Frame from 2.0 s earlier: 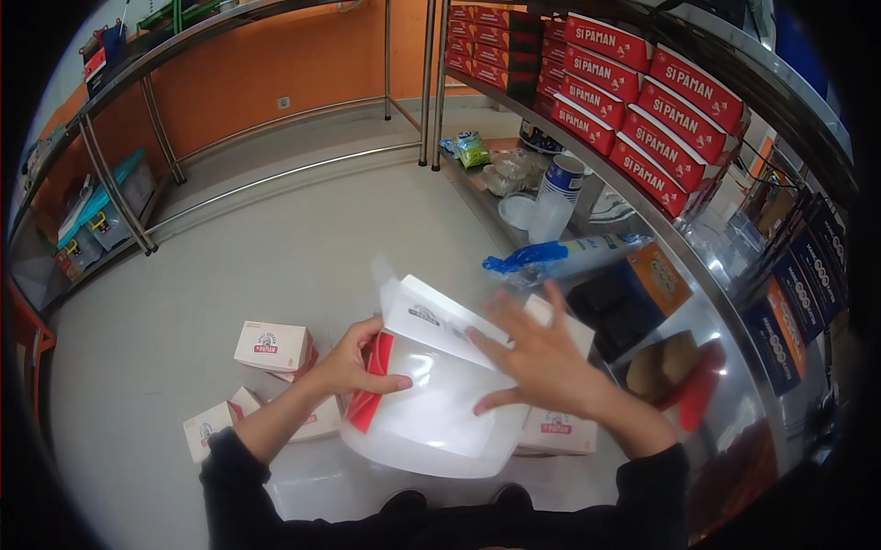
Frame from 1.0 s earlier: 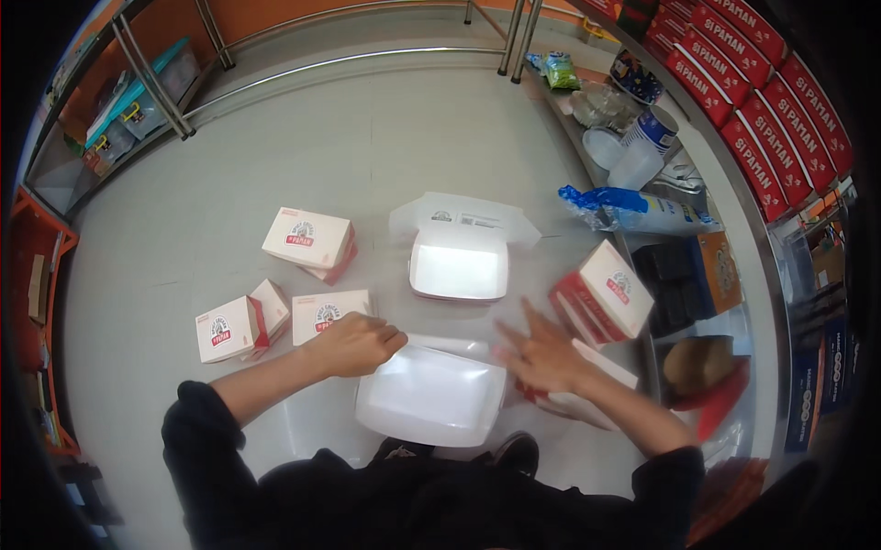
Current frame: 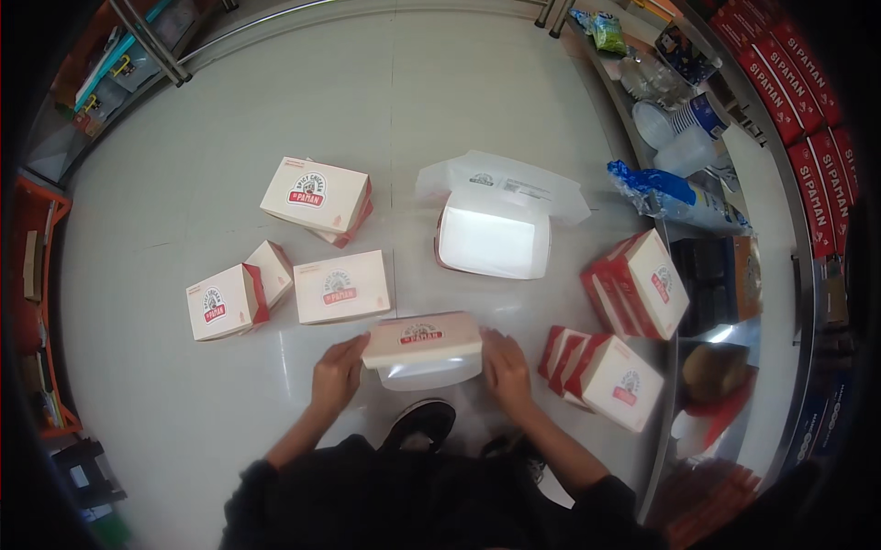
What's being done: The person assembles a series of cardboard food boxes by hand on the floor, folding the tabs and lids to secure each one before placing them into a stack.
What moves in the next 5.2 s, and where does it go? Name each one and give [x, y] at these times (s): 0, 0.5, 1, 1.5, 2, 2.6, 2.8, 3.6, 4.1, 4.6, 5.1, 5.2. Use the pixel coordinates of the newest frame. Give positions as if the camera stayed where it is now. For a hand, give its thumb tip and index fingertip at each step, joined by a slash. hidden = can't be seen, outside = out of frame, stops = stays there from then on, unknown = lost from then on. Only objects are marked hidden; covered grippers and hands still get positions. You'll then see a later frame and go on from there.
red and cream cardboard food box: [424, 349] [422, 352] [421, 362] [417, 363] [415, 368] [417, 370] [417, 370] [460, 335] [450, 336] [458, 337] [474, 352] [474, 353]
left hand: [356, 357]/[365, 336] [371, 373]/[369, 345] [374, 384]/[371, 366] [372, 374]/[366, 340] [370, 353]/[369, 345] [375, 371]/[371, 352] [377, 373]/[368, 351] [431, 382]/[427, 336] [430, 371]/[427, 343] [430, 363]/[424, 348] [432, 373]/[427, 364] [431, 365]/[425, 357]
right hand: [492, 355]/[489, 330] [468, 365]/[479, 333] [472, 387]/[473, 340] [470, 387]/[473, 342] [468, 367]/[469, 347] [467, 368]/[473, 350] [462, 372]/[470, 351] [506, 348]/[513, 326] [464, 370]/[477, 321] [446, 365]/[447, 322] [450, 384]/[434, 351] [449, 385]/[433, 350]

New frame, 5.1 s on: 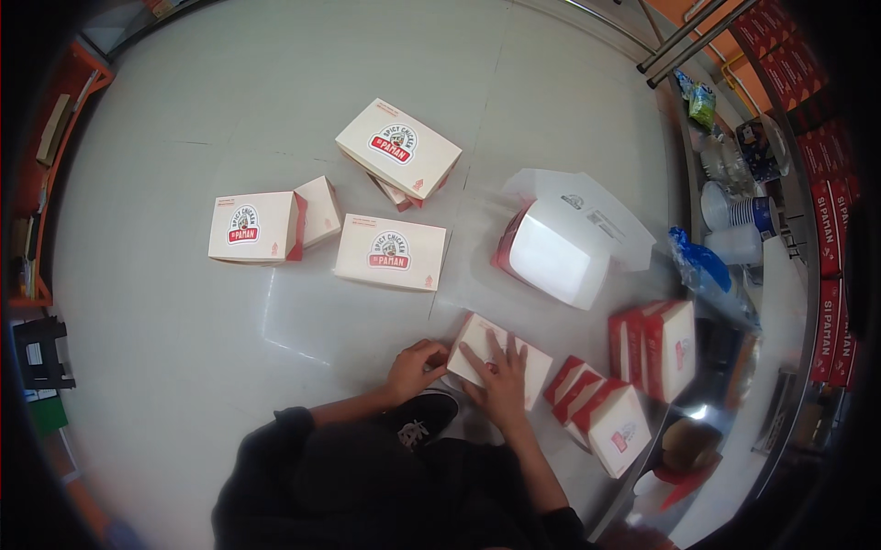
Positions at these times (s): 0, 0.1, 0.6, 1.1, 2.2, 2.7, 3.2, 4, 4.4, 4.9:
red and cream cardboard food box: [497, 359] [496, 360] [499, 355] [497, 356] [497, 355] [494, 365] [474, 358] [455, 358] [459, 362] [418, 253]
left hand: [447, 366]/[445, 356] [448, 358]/[445, 348] [453, 369]/[450, 356] [448, 370]/[446, 365] [450, 388]/[453, 355] [451, 363]/[444, 330] [407, 359]/[404, 324] [372, 382]/[386, 352] [398, 385]/[415, 348] [348, 286]/[358, 220]
right hand: [464, 383]/[462, 347] [462, 383]/[462, 346] [466, 379]/[470, 343] [469, 380]/[471, 345] [469, 386]/[466, 350] [503, 417]/[534, 371] [467, 389]/[503, 352] [454, 400]/[457, 374] [456, 395]/[457, 372] [597, 299]/[611, 298]

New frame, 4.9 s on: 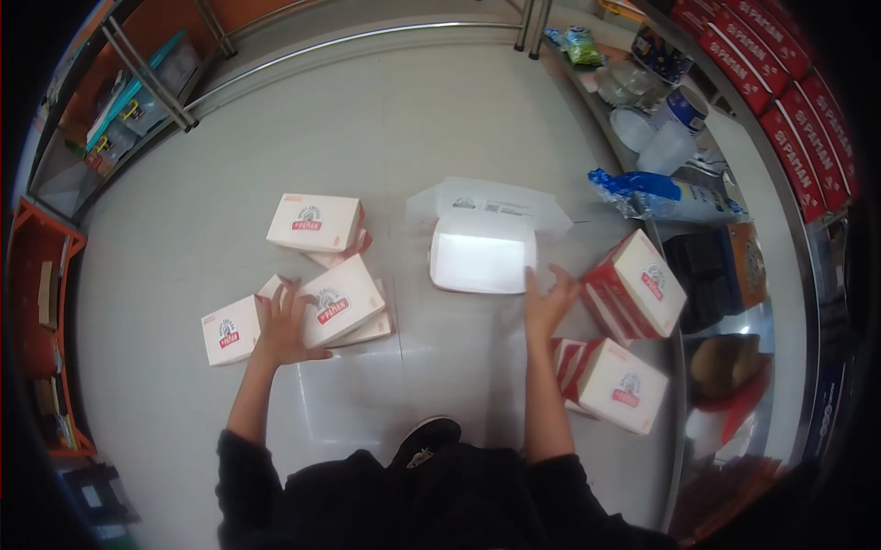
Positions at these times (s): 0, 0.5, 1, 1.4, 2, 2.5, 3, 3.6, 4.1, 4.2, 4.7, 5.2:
red and cream cardboard food box: [485, 245] [483, 243] [521, 142] [596, 200] [594, 243] [637, 321] [655, 345] [645, 346] [625, 354] [627, 355] [602, 369] [605, 409]
left hand: [323, 351]/[310, 295] [444, 244]/[427, 244] [433, 109]/[445, 102] [532, 119]/[526, 126] [529, 172]/[524, 175] [620, 242]/[616, 179] [670, 283]/[647, 191] [615, 299]/[615, 288] [599, 255]/[597, 268] [589, 271]/[589, 270] [567, 251]/[574, 237] [589, 298]/[606, 272]
right hand: [544, 274]/[558, 267] [533, 265]/[538, 258] [621, 189]/[623, 156] [721, 242]/[708, 232] [764, 286]/[741, 229] [713, 294]/[683, 290] [723, 307]/[703, 286] [690, 335]/[669, 325] [685, 333]/[663, 320] [681, 328]/[664, 314] [695, 325]/[678, 296] [671, 341]/[674, 310]

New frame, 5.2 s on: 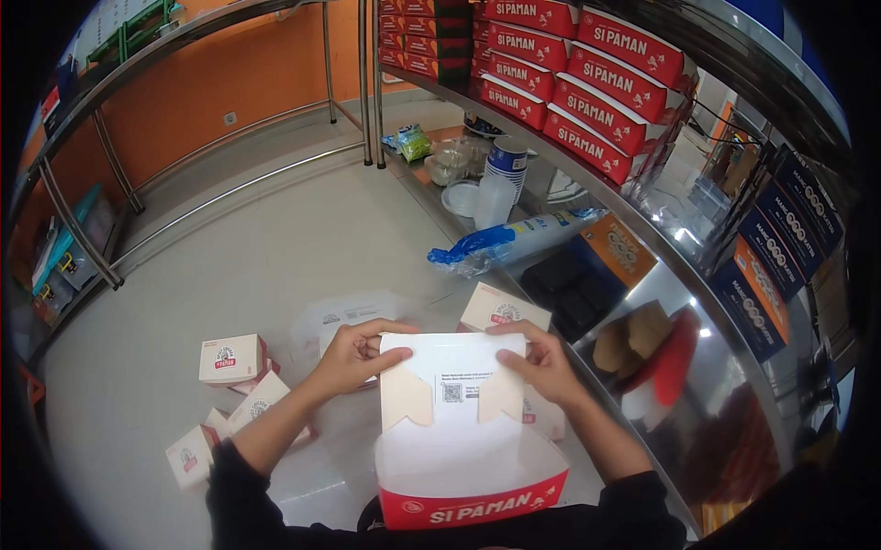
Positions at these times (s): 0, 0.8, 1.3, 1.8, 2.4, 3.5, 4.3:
red and cream cardboard food box: [461, 429] [456, 432] [456, 421] [430, 400] [430, 394] [424, 410] [362, 435]
left hand: [405, 353]/[415, 330] [413, 370]/[415, 372] [437, 381]/[434, 376] [352, 346]/[374, 318] [404, 408]/[408, 378] [385, 381]/[382, 371] [318, 427]/[313, 414]
right hand: [500, 357]/[490, 332] [506, 376]/[492, 370] [469, 376]/[471, 372] [520, 356]/[505, 347] [460, 402]/[459, 325] [494, 369]/[492, 366] [425, 390]/[429, 357]

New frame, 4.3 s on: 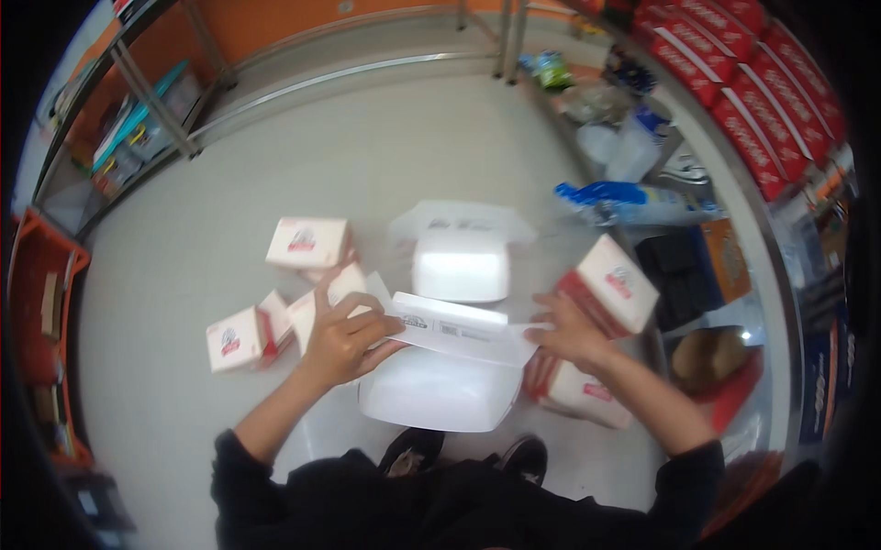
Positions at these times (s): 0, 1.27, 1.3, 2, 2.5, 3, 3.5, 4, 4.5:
red and cream cardboard food box: [443, 364] [422, 345] [423, 345] [380, 361] [376, 369] [380, 362] [388, 388] [424, 363] [423, 370]
left hand: [399, 344]/[398, 329] [364, 373]/[372, 375] [363, 372]/[369, 374] [365, 382]/[365, 344] [358, 385]/[360, 363] [353, 384]/[352, 356] [358, 380]/[357, 371] [341, 355]/[347, 356] [374, 350]/[362, 340]
right hand: [524, 332]/[534, 297] [376, 418]/[362, 381] [374, 420]/[359, 382] [377, 380]/[380, 354] [377, 378]/[373, 369] [393, 378]/[388, 363] [384, 376]/[383, 363] [394, 425]/[376, 412] [471, 331]/[475, 318]

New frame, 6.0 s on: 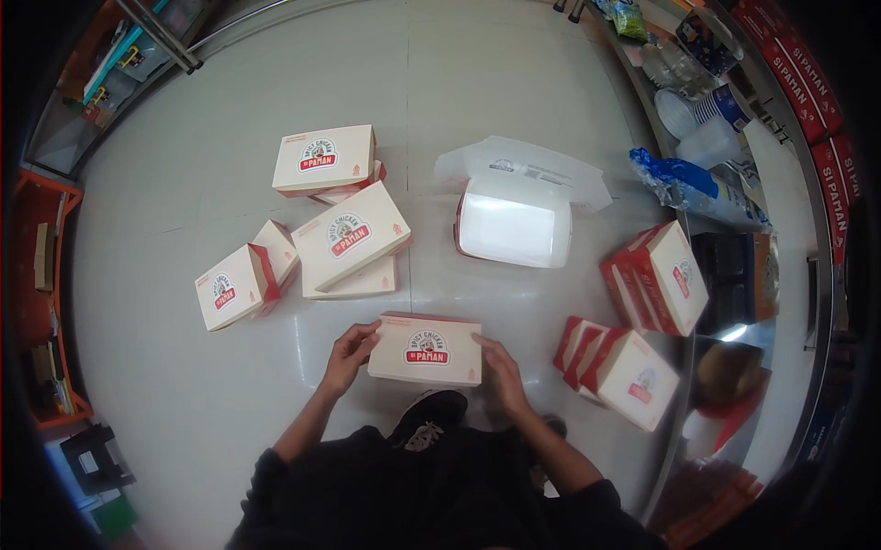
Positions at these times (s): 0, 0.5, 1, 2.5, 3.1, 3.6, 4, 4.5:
red and cream cardboard food box: [425, 349] [425, 353] [425, 354] [441, 339] [458, 349] [447, 361] [434, 360] [418, 342]
left hand: [376, 341]/[377, 323] [379, 333]/[379, 329] [379, 339]/[379, 328] [412, 364]/[394, 324] [442, 393]/[406, 288] [442, 403]/[417, 306] [434, 399]/[400, 313] [407, 344]/[396, 303]
right hand: [477, 367]/[479, 332] [472, 344]/[475, 333] [470, 346]/[475, 335] [475, 372]/[490, 328] [460, 388]/[497, 325] [452, 402]/[501, 321] [450, 398]/[484, 316] [472, 311]/[478, 273]

